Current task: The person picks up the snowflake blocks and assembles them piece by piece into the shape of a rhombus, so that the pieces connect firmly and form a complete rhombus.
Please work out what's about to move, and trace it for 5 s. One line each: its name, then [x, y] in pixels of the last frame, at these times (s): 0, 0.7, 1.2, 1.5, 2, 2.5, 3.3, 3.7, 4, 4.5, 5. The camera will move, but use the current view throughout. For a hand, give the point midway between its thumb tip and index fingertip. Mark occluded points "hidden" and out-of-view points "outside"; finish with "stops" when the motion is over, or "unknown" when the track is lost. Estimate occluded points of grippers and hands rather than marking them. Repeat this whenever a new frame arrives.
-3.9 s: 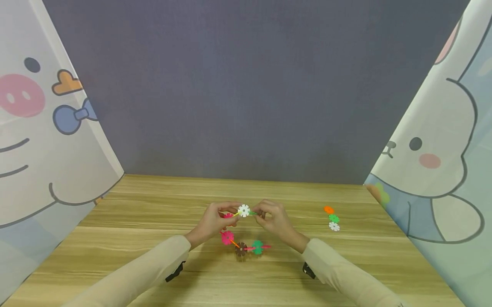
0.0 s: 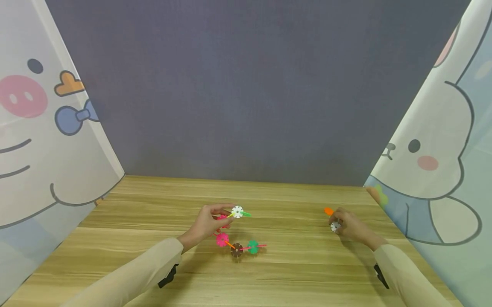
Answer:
white snowflake block: [335, 226] [331, 224] [307, 223] [289, 225] [268, 223] [257, 223] [258, 222] [258, 223] [258, 224] [257, 223] [256, 220]
right hand: [336, 233] [333, 226] [309, 224] [291, 226] [269, 226] [258, 225] [257, 224] [256, 224] [257, 225] [256, 224] [263, 220]

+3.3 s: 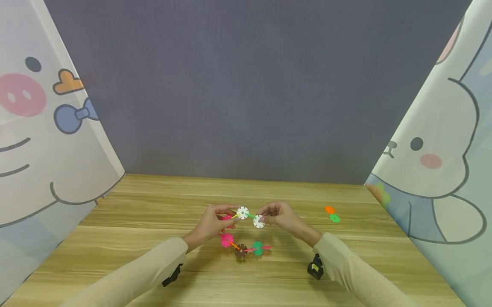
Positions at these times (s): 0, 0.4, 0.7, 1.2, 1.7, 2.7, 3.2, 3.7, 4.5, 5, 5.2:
green snowflake block: [334, 218] [334, 218] [334, 218] [334, 218] [334, 218] [334, 218] [334, 218] [336, 218] [328, 217] [300, 221] [290, 222]
right hand: [258, 223] [258, 223] [258, 224] [257, 223] [264, 219] [330, 219] [338, 223] [338, 223] [332, 217] [302, 222] [291, 224]

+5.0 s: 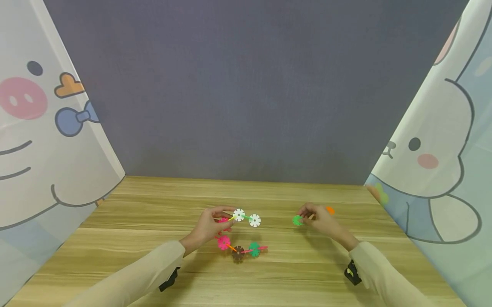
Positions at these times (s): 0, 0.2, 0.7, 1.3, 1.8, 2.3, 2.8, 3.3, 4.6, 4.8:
multicolored snowflake block chain: [225, 241] [226, 241] [226, 242] [226, 242] [227, 242] [227, 245] [230, 245] [230, 249] stops
green snowflake block: [298, 221] [288, 222] [269, 225] [265, 223] [263, 220] [264, 221] [264, 218] [260, 219] stops
left hand: [234, 220] [234, 220] [235, 220] [235, 220] [234, 219] [235, 223] [238, 222] [249, 222] [251, 225] [251, 227]
right hand: [301, 222] [290, 224] [270, 227] [265, 227] [263, 227] [264, 226] [264, 224] [262, 225] stops

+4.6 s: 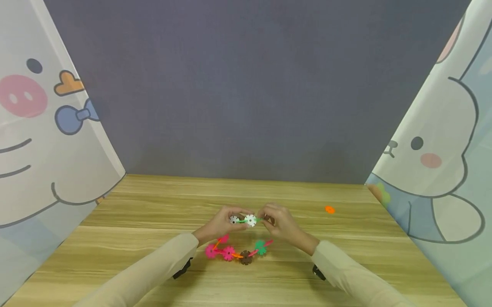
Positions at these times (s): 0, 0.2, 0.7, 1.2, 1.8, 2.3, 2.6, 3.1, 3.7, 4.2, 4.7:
orange snowflake block: [330, 210] [330, 210] [330, 210] [330, 210] [330, 210] [330, 210] [330, 209] [329, 210] [328, 210] [314, 210] [289, 217]
right hand: [260, 224] [259, 225] [257, 227] [265, 223] [305, 217] [329, 215] [334, 214] [333, 214] [333, 211] [316, 209] [290, 216]

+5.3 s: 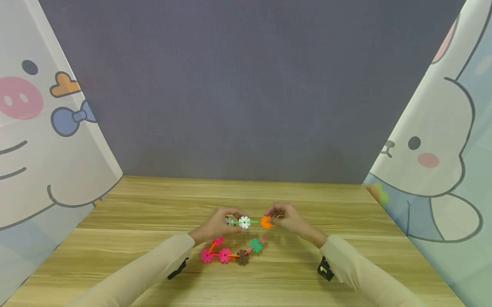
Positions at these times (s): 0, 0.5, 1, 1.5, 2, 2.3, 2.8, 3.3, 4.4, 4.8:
multicolored snowflake block chain: [226, 253] [226, 253] [225, 253] [225, 253] [225, 254] [225, 254] [226, 254] [229, 248] [232, 241] [234, 241]
green snowflake block: [236, 223] [236, 223] [236, 223] [236, 223] [234, 223] [234, 223] [233, 222] [231, 216] stops
white snowflake block: [244, 223] [245, 222] [244, 223] [244, 222] [243, 221] [242, 221] [240, 219] [239, 211] [241, 207] [240, 208]
green snowflake block: [254, 222] [254, 222] [254, 223] [253, 222] [251, 220] [251, 219] [249, 217] [246, 208] [249, 203] [247, 203]
orange snowflake block: [266, 222] [262, 223] [262, 223] [261, 222] [259, 218] [258, 217] [256, 216] [254, 204] [255, 197] [254, 197]
left hand: [245, 228] [245, 227] [245, 228] [245, 227] [243, 227] [243, 227] [241, 226] [240, 216] [242, 211] [242, 212]
right hand: [267, 222] [263, 223] [261, 224] [260, 221] [264, 226] [264, 239] [259, 240] [257, 221] [252, 207] [252, 202]

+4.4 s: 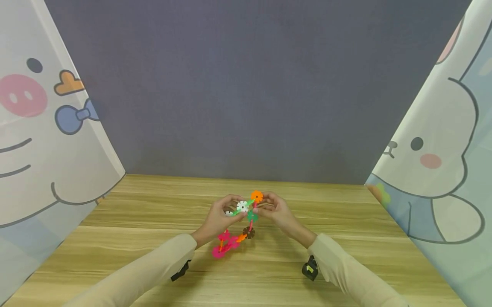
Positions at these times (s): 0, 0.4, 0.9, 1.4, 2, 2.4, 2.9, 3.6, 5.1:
multicolored snowflake block chain: [234, 240] [235, 240] [236, 242] [236, 242] [237, 244] [238, 245] [238, 242] [241, 235] [246, 229]
orange snowflake block: [257, 197] [256, 197] [257, 198] [257, 199] [258, 201] [258, 201] [256, 197] [250, 189] [249, 196]
right hand: [254, 207] [254, 201] [253, 206] [253, 207] [254, 209] [254, 209] [256, 205] [250, 216] [255, 215]

